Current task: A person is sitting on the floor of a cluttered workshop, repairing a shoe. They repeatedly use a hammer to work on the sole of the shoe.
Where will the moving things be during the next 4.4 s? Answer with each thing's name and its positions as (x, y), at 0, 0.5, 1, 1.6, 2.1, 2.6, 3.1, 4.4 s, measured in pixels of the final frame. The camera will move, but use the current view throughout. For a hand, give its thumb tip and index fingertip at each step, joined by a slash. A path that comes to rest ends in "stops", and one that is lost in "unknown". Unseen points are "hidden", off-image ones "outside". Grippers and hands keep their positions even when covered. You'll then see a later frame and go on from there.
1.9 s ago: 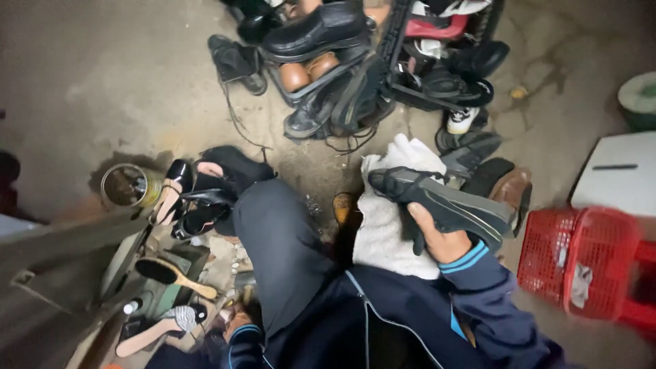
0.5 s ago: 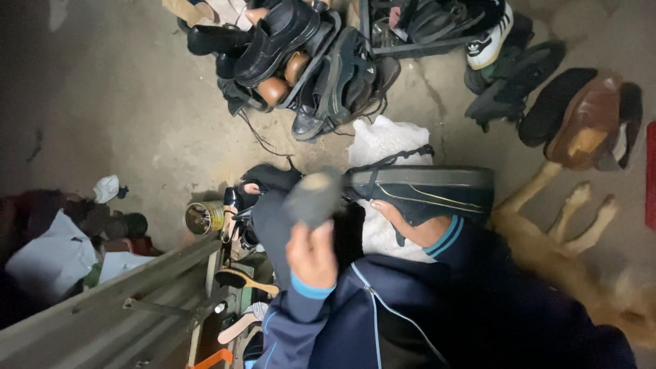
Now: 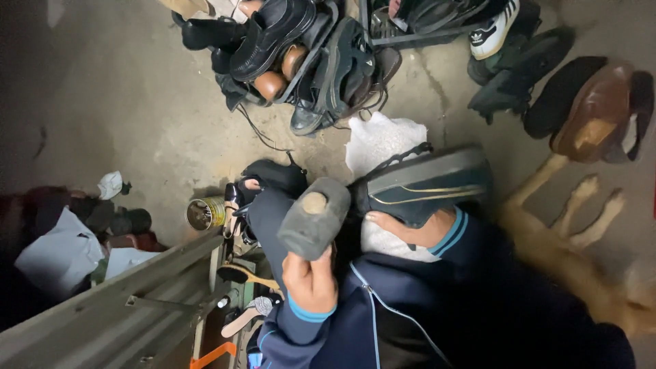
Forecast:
rubber mallet with wooden handle: (314, 221) (331, 220) (350, 210) (323, 183) (318, 180) (317, 181) (287, 230) (278, 298)
black Puma sneaker with gold stripe: (422, 188) (393, 190) (393, 197) (390, 205) (389, 203) (372, 193) (349, 197) (284, 219)
left hand: (321, 247)/(320, 231) (333, 246)/(337, 239) (350, 231)/(338, 202) (328, 206)/(326, 189) (322, 211)/(313, 190) (321, 207)/(324, 217) (285, 263)/(281, 286) (275, 321)/(279, 301)
right hand: (371, 216)/(371, 196) (379, 238)/(378, 209) (398, 181)/(405, 150) (391, 188)/(386, 166) (397, 193)/(404, 173) (355, 191)/(375, 147) (344, 216)/(337, 188) (305, 254)/(289, 231)

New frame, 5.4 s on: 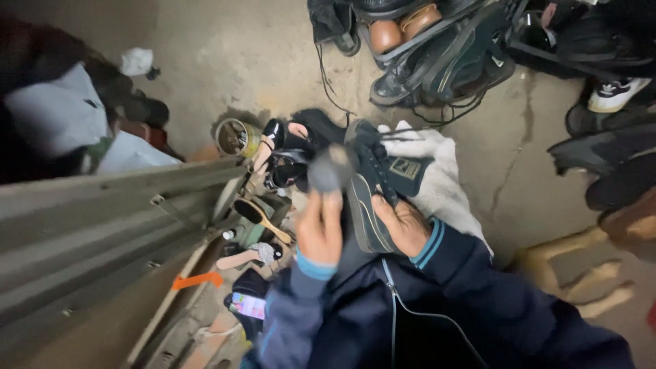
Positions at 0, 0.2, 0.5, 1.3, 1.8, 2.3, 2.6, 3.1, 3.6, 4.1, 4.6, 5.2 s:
rubber mallet with wooden handle: (331, 171) (337, 210) (338, 198) (340, 211) (312, 179) (373, 152) (368, 149) (392, 175) (376, 160) (414, 205) (400, 199) (416, 204)
black Puma sneaker with gold stripe: (376, 184) (372, 175) (381, 179) (371, 186) (389, 176) (452, 206) (436, 197) (473, 188) (507, 201) (483, 220) (493, 223) (468, 196)
left hand: (337, 192)/(335, 188) (341, 230)/(342, 232) (339, 223)/(341, 231) (343, 229)/(322, 195) (316, 203)/(294, 168) (385, 165)/(357, 132) (377, 157)/(360, 139) (393, 182)/(393, 179) (374, 166)/(374, 165) (425, 227)/(409, 216) (414, 212)/(392, 196) (431, 226)/(409, 194)
right hand: (368, 180)/(360, 182) (361, 182)/(357, 193) (367, 189)/(364, 189) (352, 195)/(347, 191) (390, 221)/(372, 188) (440, 215)/(427, 187) (435, 234)/(430, 218) (544, 143)/(454, 149) (442, 190)/(425, 200) (407, 246)/(427, 214) (422, 254)/(431, 215) (482, 181)/(488, 151)

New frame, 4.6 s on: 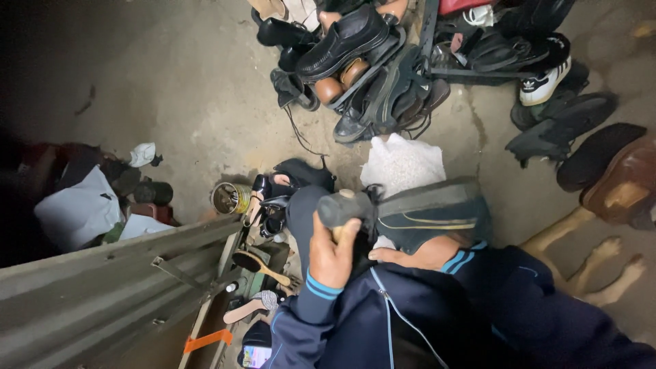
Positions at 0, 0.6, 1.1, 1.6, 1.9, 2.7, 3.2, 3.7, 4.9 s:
rubber mallet with wooden handle: (343, 210) (359, 212) (370, 211) (358, 168) (369, 192) (357, 176) (342, 188) (339, 173) (365, 225)
black Puma sneaker with gold stripe: (425, 215) (403, 198) (408, 206) (406, 209) (406, 208) (401, 214) (413, 207) (409, 195) (422, 190)
left hand: (357, 219)/(338, 209) (374, 228)/(353, 205) (389, 226)/(361, 204) (379, 178)/(349, 161) (389, 204)/(362, 188) (373, 185)/(351, 172) (350, 195)/(333, 179) (351, 178)/(334, 163) (379, 235)/(360, 221)
right hand: (371, 253)/(377, 220) (404, 181)/(414, 158) (403, 170)/(398, 167) (405, 183)/(396, 177) (395, 181)/(400, 159) (397, 197)/(406, 177) (394, 221)/(381, 192) (401, 218)/(384, 195) (423, 244)/(432, 208)

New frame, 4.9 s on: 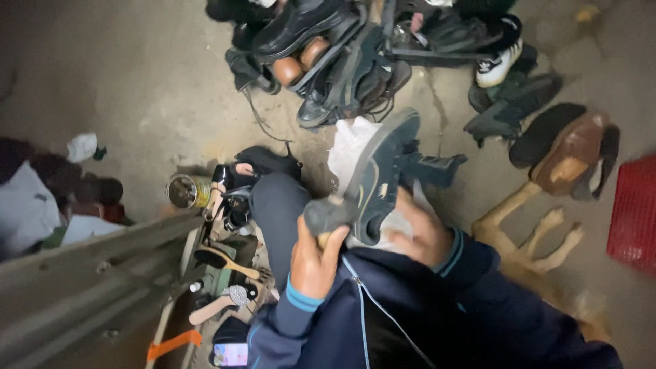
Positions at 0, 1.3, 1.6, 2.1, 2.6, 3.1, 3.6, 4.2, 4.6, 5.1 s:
rubber mallet with wooden handle: (329, 216) (341, 188) (335, 182) (320, 178) (319, 176) (330, 164) (325, 146) (333, 114) (327, 107) (355, 164)
black Puma sneaker with gold stripe: (384, 176) (372, 155) (380, 163) (386, 175) (394, 187) (392, 184) (393, 187) (391, 194) (383, 178) (382, 158)
left hand: (343, 225)/(324, 212) (347, 205)/(337, 194) (343, 201)/(333, 185) (331, 199)/(324, 207) (330, 199)/(318, 180) (342, 188)/(323, 199) (332, 166)/(321, 169) (339, 140)/(328, 142) (334, 132)/(323, 129) (361, 176)/(347, 168)
right hand: (388, 230)/(395, 194) (372, 142)/(376, 134) (382, 145)/(383, 132) (389, 158)/(390, 144) (391, 172)/(377, 175) (381, 176)/(384, 161) (383, 184)/(388, 171) (388, 191)/(386, 184) (372, 153)/(377, 144) (381, 131)/(379, 128)

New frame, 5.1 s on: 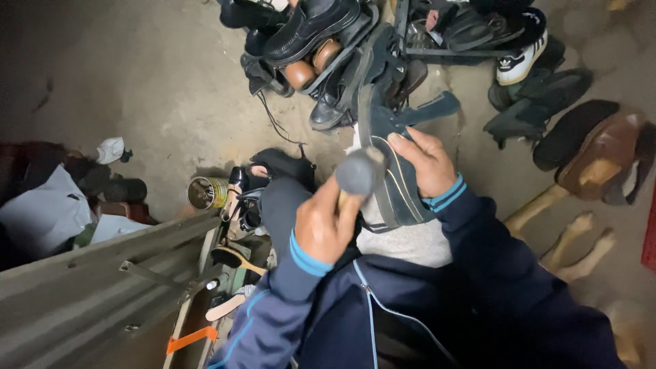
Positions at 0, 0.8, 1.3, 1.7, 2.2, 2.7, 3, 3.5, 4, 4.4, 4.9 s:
rubber mallet with wooden handle: (360, 174) (375, 222) (381, 234) (379, 258) (386, 276) (382, 249) (392, 233) (400, 226) (391, 223) (374, 187) (384, 174)
black Puma sneaker with gold stripe: (392, 164) (401, 157) (406, 152) (411, 161) (419, 161) (401, 159) (422, 164) (415, 162) (375, 168) (376, 160) (380, 158)
left hand: (366, 187)/(353, 179) (387, 240)/(358, 204) (375, 251)/(362, 214) (370, 273)/(351, 240) (383, 302)/(362, 240) (380, 266)/(377, 234) (392, 249)/(384, 223) (407, 247)/(397, 229) (400, 243)/(387, 212) (383, 205)/(374, 184) (385, 192)/(368, 161)
right hand: (390, 137)/(389, 134) (410, 173)/(411, 163) (409, 174)/(425, 149) (441, 156)/(427, 147) (440, 173)/(414, 162) (401, 206)/(405, 177) (393, 224)/(414, 186) (446, 197)/(449, 173) (428, 197)/(413, 169) (433, 189)/(417, 167) (442, 179)/(425, 161)

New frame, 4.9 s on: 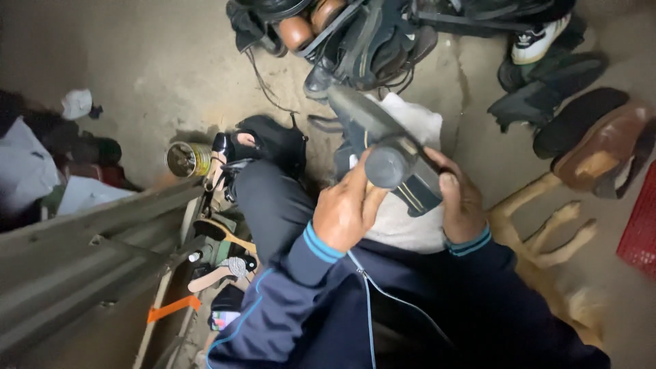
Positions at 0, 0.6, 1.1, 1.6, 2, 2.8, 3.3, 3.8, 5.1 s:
rubber mallet with wooden handle: (390, 165) (374, 160) (200, 204) (160, 232) (162, 226) (371, 175) (391, 169) (362, 186) (344, 148)
black Puma sneaker with gold stripe: (384, 144) (388, 140) (409, 131) (399, 125) (414, 128) (381, 158) (376, 150) (387, 160) (388, 155)
left hand: (389, 184)/(373, 148) (369, 174)/(355, 141) (223, 223)/(234, 234) (176, 236)/(200, 258) (168, 235)/(205, 252) (350, 196)/(345, 145) (380, 185)/(369, 142) (346, 207)/(336, 172) (340, 170)/(345, 183)
right hand: (450, 173)/(432, 151) (455, 168)/(433, 147) (474, 165)/(455, 145) (447, 151)/(407, 146) (476, 153)/(436, 138) (435, 180)/(423, 158) (391, 203)/(417, 148) (398, 199)/(416, 153) (378, 170)/(390, 139)

